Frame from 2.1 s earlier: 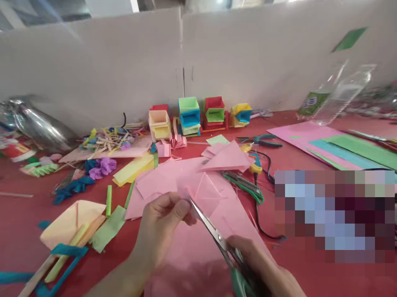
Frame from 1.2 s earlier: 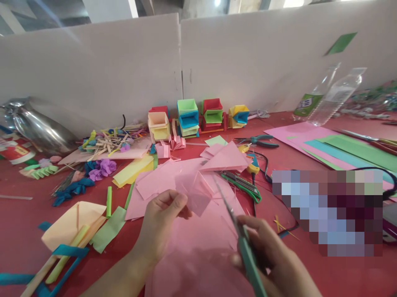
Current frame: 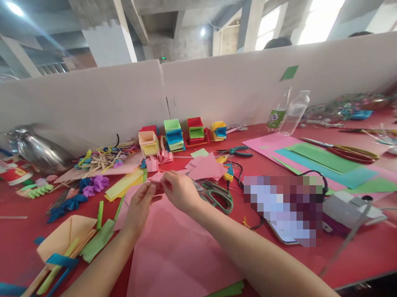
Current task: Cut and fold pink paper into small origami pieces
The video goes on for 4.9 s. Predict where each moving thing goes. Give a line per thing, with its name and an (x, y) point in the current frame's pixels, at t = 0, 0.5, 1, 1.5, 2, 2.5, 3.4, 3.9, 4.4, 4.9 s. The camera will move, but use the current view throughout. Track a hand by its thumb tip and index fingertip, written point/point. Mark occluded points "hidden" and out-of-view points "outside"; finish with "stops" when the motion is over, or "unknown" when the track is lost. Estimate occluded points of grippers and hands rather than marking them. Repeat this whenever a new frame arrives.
small folded pink paper piece: (158, 181) (164, 179) (176, 186) (176, 192) (178, 186) (175, 185) (177, 181) (177, 182) (175, 185) (176, 188)
left hand: (157, 184)/(161, 186) (170, 179)/(168, 176) (179, 188)/(174, 191) (183, 189)/(180, 189) (182, 189)/(180, 194) (179, 190)/(176, 196) (177, 189)/(180, 184) (175, 190)/(174, 177) (174, 190)/(179, 179) (175, 191)/(182, 185)
right hand: (167, 184)/(162, 186) (172, 179)/(172, 181) (183, 190)/(183, 194) (182, 193)/(183, 198) (183, 194)/(181, 194) (180, 196)/(179, 192) (182, 189)/(179, 184) (184, 190)/(178, 175) (182, 194)/(177, 183) (179, 196)/(177, 184)

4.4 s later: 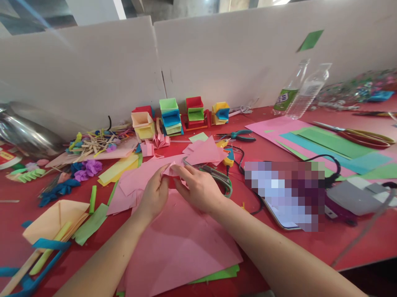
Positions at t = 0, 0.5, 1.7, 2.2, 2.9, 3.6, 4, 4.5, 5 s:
small folded pink paper piece: (170, 170) (171, 173) (176, 173) (175, 173) (174, 173) (177, 174) (175, 176) stops
left hand: (169, 175)/(175, 164) (170, 176)/(178, 169) (173, 172)/(170, 168) (175, 174)/(175, 173) (174, 172)/(174, 172) (174, 173)/(173, 173) (175, 173)/(175, 174) (169, 169)/(175, 166) (172, 172)/(177, 172)
right hand: (178, 179)/(173, 168) (175, 182)/(173, 169) (186, 167)/(181, 168) (179, 172)/(175, 173) (179, 172)/(181, 171) (183, 172)/(182, 176) (179, 174)/(179, 172) (180, 174)/(179, 169) (179, 175)/(178, 174)

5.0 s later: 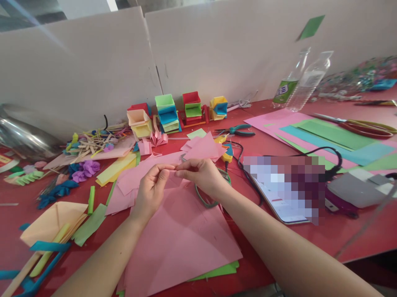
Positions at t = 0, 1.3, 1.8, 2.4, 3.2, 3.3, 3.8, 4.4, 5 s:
left hand: (168, 170)/(175, 169) (169, 170)/(171, 168) (173, 171)/(172, 169) (172, 171)/(173, 173) (174, 172)/(170, 167) (174, 171)/(172, 172) (172, 172)/(170, 174) (169, 170)/(166, 174) (169, 171)/(170, 168)
right hand: (176, 173)/(175, 172) (182, 167)/(182, 172) (180, 169)/(180, 174) (179, 172)/(180, 177) (179, 170)/(180, 176) (180, 170)/(180, 175) (178, 171)/(178, 178) (179, 169)/(179, 175) (175, 172)/(171, 177)

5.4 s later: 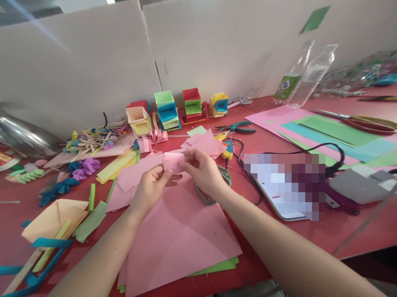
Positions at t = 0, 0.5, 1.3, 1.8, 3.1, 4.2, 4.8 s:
small folded pink paper piece: (174, 163) (177, 161) (173, 162) (166, 166) (170, 167) (170, 180) (177, 161)
left hand: (175, 168)/(179, 167) (181, 173)/(184, 160) (172, 169)/(174, 156) (173, 171)/(164, 152) (167, 174)/(173, 159) (168, 168)/(177, 165) (172, 167)/(170, 156)
right hand: (181, 163)/(184, 161) (171, 171)/(180, 166) (178, 166)/(180, 165) (177, 173)/(172, 171) (176, 173)/(168, 164) (173, 169)/(173, 174) (185, 155)/(183, 157)

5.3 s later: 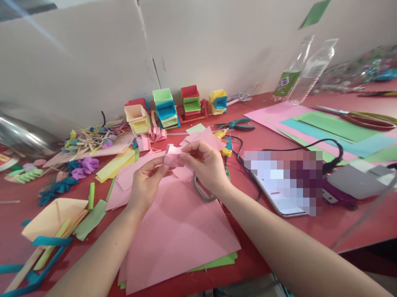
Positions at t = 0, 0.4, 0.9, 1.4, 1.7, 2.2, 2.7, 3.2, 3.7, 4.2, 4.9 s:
small folded pink paper piece: (173, 156) (172, 156) (172, 159) (174, 161) (174, 161) (173, 164) (170, 163) (170, 164) (169, 164) (171, 166) (171, 168)
left hand: (169, 164)/(171, 159) (170, 165)/(171, 163) (170, 166)/(172, 164) (173, 167)/(174, 163) (172, 169)/(168, 164) (172, 167)/(171, 162) (165, 163)/(166, 164) (164, 162)/(163, 162) (163, 162)/(160, 163) (167, 164)/(160, 160) (171, 166)/(172, 163)
right hand: (181, 155)/(183, 152) (182, 156)/(180, 159) (181, 158)/(179, 161) (180, 159)/(178, 163) (181, 159)/(180, 163) (178, 163)/(177, 166) (176, 163)/(176, 161) (175, 164)/(176, 164) (176, 162)/(177, 160) (180, 163)/(178, 165) (175, 165)/(174, 167)

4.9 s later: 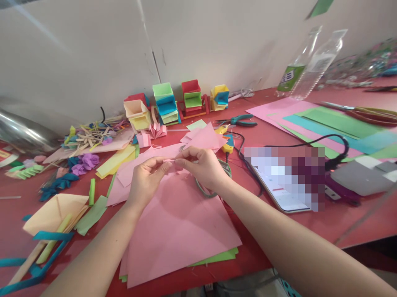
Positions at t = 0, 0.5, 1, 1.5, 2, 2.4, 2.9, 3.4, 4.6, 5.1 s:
small folded pink paper piece: (172, 164) (172, 165) (173, 163) (175, 167) (174, 167) (171, 172) (173, 171) (130, 143) (127, 135) hidden
left hand: (172, 162)/(173, 159) (169, 160)/(171, 160) (173, 163)/(175, 160) (178, 168)/(179, 169) (175, 166)/(174, 172) (172, 165)/(168, 176) (173, 159)/(171, 173) (130, 140)/(132, 137) (136, 134)/(130, 132) unknown
right hand: (176, 161)/(175, 163) (178, 160)/(175, 164) (178, 157)/(183, 162) (178, 157)/(180, 161) (179, 164)/(176, 165) (181, 171)/(172, 169) (185, 167)/(180, 159) (187, 156)/(186, 154) (183, 156)/(180, 154) (186, 158)/(182, 157)

